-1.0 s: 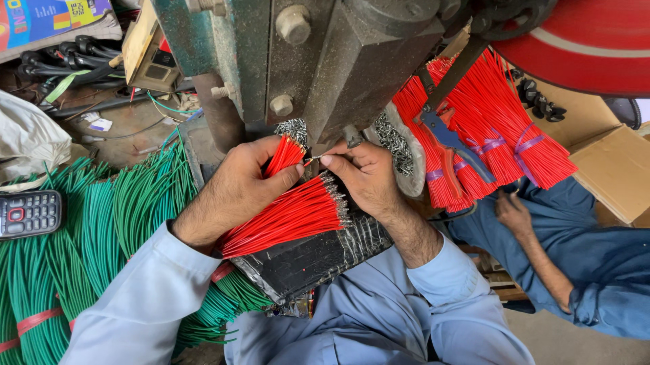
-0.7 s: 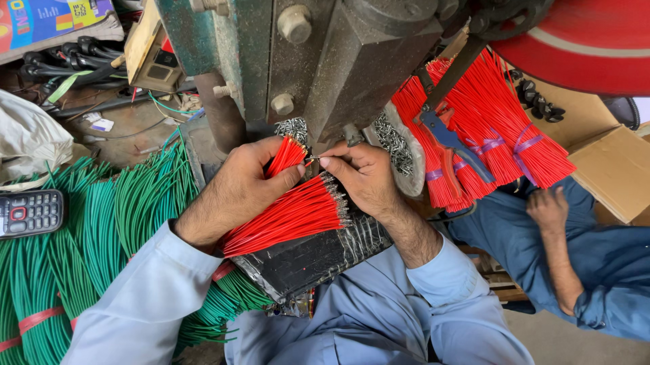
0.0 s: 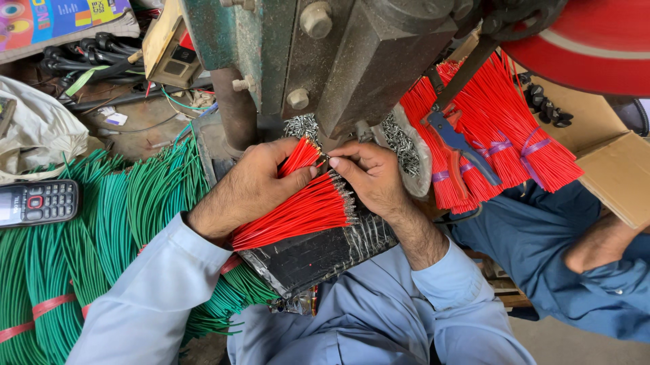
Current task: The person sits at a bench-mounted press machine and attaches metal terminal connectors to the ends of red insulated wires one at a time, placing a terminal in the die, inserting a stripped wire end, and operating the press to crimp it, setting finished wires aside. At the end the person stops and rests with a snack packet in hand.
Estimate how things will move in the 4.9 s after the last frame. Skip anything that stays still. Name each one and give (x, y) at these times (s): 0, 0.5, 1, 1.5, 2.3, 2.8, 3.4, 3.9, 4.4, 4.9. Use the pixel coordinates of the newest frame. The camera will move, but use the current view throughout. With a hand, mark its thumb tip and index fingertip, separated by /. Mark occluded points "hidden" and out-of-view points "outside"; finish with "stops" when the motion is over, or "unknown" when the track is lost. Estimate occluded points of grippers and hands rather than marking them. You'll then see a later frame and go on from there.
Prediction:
bundle of red wires: (300, 158) (299, 158) (299, 158) (301, 160) (301, 159) (300, 158) (293, 150) stops
left hand: (313, 171)/(314, 162) (312, 173)/(312, 162) (312, 172)/(313, 161) (311, 174)/(312, 162) (312, 172)/(312, 162) (311, 170)/(309, 161) (306, 163)/(308, 153) (308, 161)/(309, 153) stops

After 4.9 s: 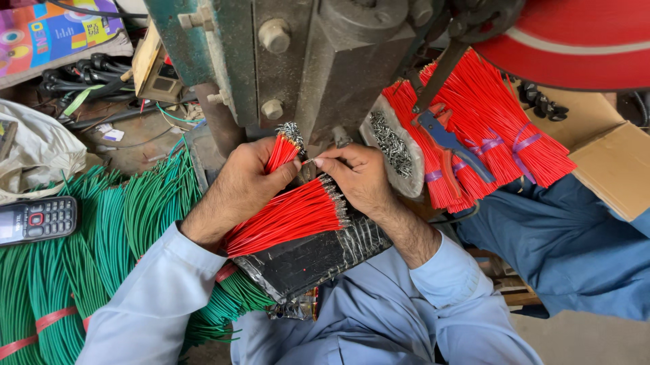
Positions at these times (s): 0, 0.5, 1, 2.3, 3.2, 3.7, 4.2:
bundle of red wires: (282, 154) (283, 158) (288, 164) (281, 156) (291, 177) (241, 175) (226, 180)
left hand: (298, 165)/(295, 160) (301, 171)/(299, 162) (302, 174)/(301, 172) (295, 167)/(293, 162) (302, 194)/(299, 178) (260, 169)/(254, 162) (231, 148)/(220, 132)
right hand: (320, 163)/(319, 158) (319, 163)/(315, 157) (357, 198)/(355, 189) (321, 162)/(319, 160) (429, 225)/(426, 220) (364, 320)/(353, 307) (362, 318)/(353, 307)

